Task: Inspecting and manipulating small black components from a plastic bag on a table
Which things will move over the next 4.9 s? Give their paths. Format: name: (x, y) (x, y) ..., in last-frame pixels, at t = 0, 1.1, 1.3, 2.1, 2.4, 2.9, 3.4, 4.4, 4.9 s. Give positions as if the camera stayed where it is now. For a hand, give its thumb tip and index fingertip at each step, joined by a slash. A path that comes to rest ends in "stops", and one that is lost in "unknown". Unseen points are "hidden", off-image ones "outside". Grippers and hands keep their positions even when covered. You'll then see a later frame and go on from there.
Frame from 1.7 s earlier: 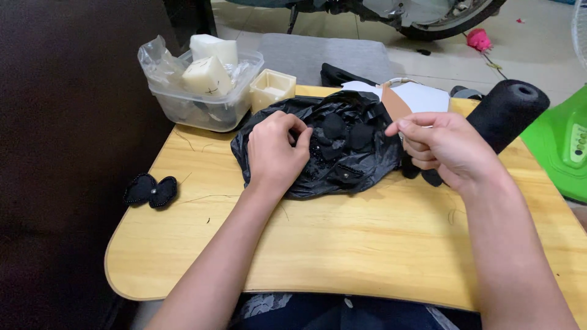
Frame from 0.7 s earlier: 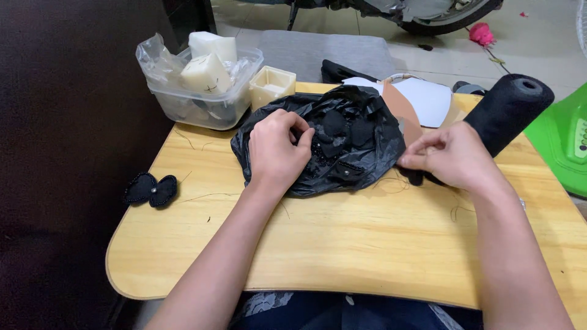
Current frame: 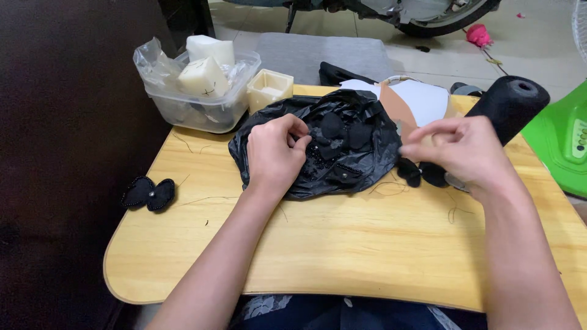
black beaded fabric bow with rhinestone: (344, 175) (344, 175) (344, 176) (344, 181) (347, 154) (358, 155) (352, 157) (345, 160) (345, 162)
left hand: (306, 139)/(305, 135) (328, 136)/(333, 128) (354, 156)/(361, 153) (349, 180)/(341, 166) (346, 143)/(343, 139) (354, 145)/(355, 135) (350, 141)/(352, 136) (345, 139)/(351, 135) (346, 144)/(350, 142)
right hand: (400, 150)/(407, 142) (443, 111)/(444, 130) (430, 123)/(433, 137) (396, 136)/(389, 135) (371, 136)/(368, 136) (362, 137)/(360, 138) (359, 135)/(357, 145) (360, 146)/(359, 149) (362, 153)/(357, 156)

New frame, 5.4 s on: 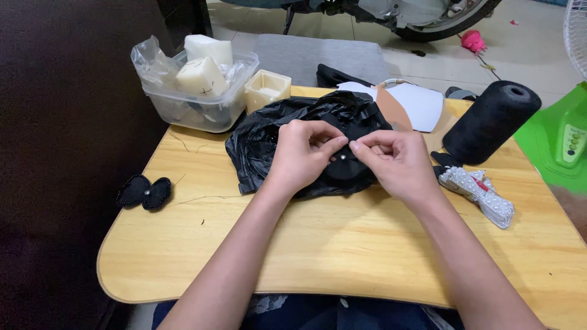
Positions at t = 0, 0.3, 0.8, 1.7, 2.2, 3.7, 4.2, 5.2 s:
black beaded fabric bow with rhinestone: (343, 158) (338, 152) (346, 149) (348, 149) (353, 152) (347, 157) (347, 157) (353, 148)
left hand: (341, 140)/(346, 136) (336, 134)/(339, 131) (341, 129)/(341, 132) (338, 136)/(341, 131) (340, 140)/(345, 136) (341, 137)/(342, 137) (339, 138)/(343, 135) (330, 123)/(337, 125)
right hand: (357, 149)/(352, 148) (353, 148)/(354, 142) (357, 145)/(356, 142) (364, 137)/(363, 133) (369, 139)/(366, 135) (358, 131)/(355, 142) (357, 138)/(357, 145) (365, 127)/(364, 137)

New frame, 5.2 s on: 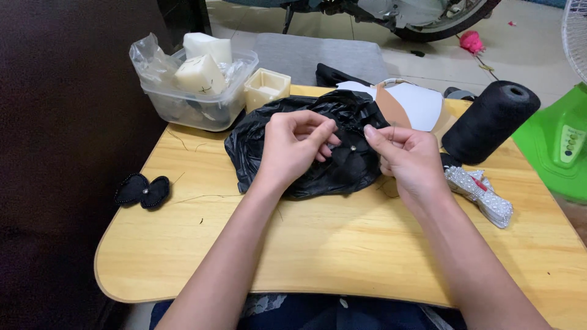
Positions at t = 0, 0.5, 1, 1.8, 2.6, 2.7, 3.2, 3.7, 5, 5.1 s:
black beaded fabric bow with rhinestone: (353, 148) (356, 145) (344, 157) (339, 156) (339, 157) stops
left hand: (329, 123)/(336, 126) (256, 107)/(237, 86) (344, 134)/(347, 131) (339, 133)/(341, 135) (340, 134)/(341, 136) (339, 135)/(341, 137) (340, 135)/(340, 137) (339, 136)/(343, 137) stops
right hand: (365, 127)/(364, 138) (368, 126)/(367, 137) (356, 137)/(353, 142) (353, 142)/(349, 146) (353, 148)/(350, 149) (353, 147)/(350, 148) (354, 149)/(349, 148) (355, 149)/(351, 146) (358, 147)/(352, 144) (357, 144)/(352, 142)

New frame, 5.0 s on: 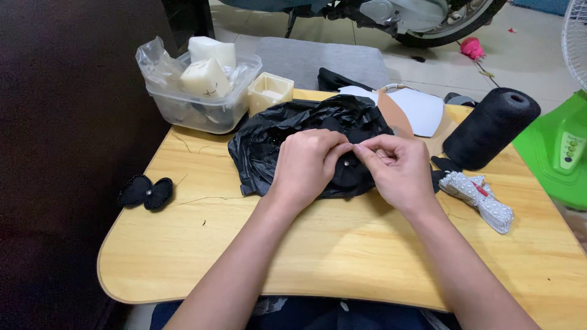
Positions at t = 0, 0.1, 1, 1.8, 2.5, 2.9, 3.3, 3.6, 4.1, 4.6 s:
black beaded fabric bow with rhinestone: (347, 164) (346, 164) (344, 162) (350, 156) (344, 161) (346, 158) (341, 135) (336, 133) (339, 137) (342, 141)
left hand: (346, 140)/(348, 145) (346, 140)/(348, 145) (344, 139)/(346, 143) (343, 137)/(345, 139) (340, 137)/(342, 141) (351, 143)/(348, 137) (331, 130)/(327, 127) (325, 126)/(323, 125) (327, 129)/(326, 125) (330, 133)/(327, 127)
right hand: (360, 151)/(355, 148) (359, 148)/(355, 147) (358, 152)/(355, 148) (363, 144)/(362, 139) (355, 152)/(353, 145) (361, 146)/(357, 140) (353, 148)/(356, 147) (368, 130)/(359, 138) (370, 130)/(362, 134) (354, 141)/(355, 141)

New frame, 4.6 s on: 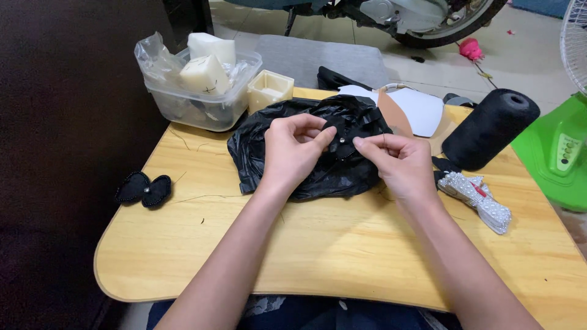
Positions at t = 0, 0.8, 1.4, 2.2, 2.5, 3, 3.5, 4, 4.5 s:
black beaded fabric bow with rhinestone: (342, 140) (338, 145) (351, 161) (355, 149) (346, 152) (342, 137) (322, 127) (322, 136) (300, 128)
left hand: (330, 132)/(327, 125) (325, 128)/(326, 123) (345, 146)/(347, 143) (324, 113)/(328, 117) (343, 133)/(342, 130) (344, 120)/(340, 119) (319, 118)/(313, 116) (325, 127)/(323, 122) (304, 122)/(304, 118)
right hand: (354, 140)/(355, 140) (352, 149)/(352, 146) (357, 144)/(358, 143) (363, 132)/(362, 133) (358, 135)/(356, 136) (356, 125)/(354, 127) (336, 162)/(333, 144) (366, 147)/(362, 147) (356, 159)/(352, 159)

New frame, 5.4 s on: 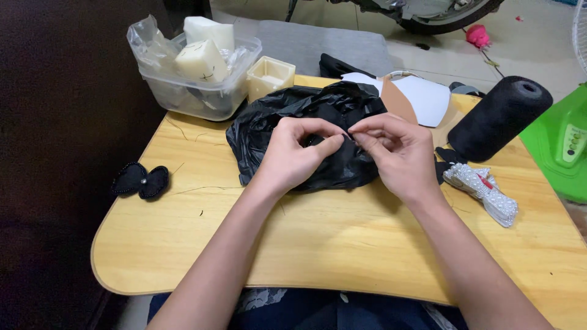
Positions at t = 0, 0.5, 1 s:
left hand: (338, 138)/(348, 132) (340, 141)/(351, 141) (339, 144)/(350, 145)

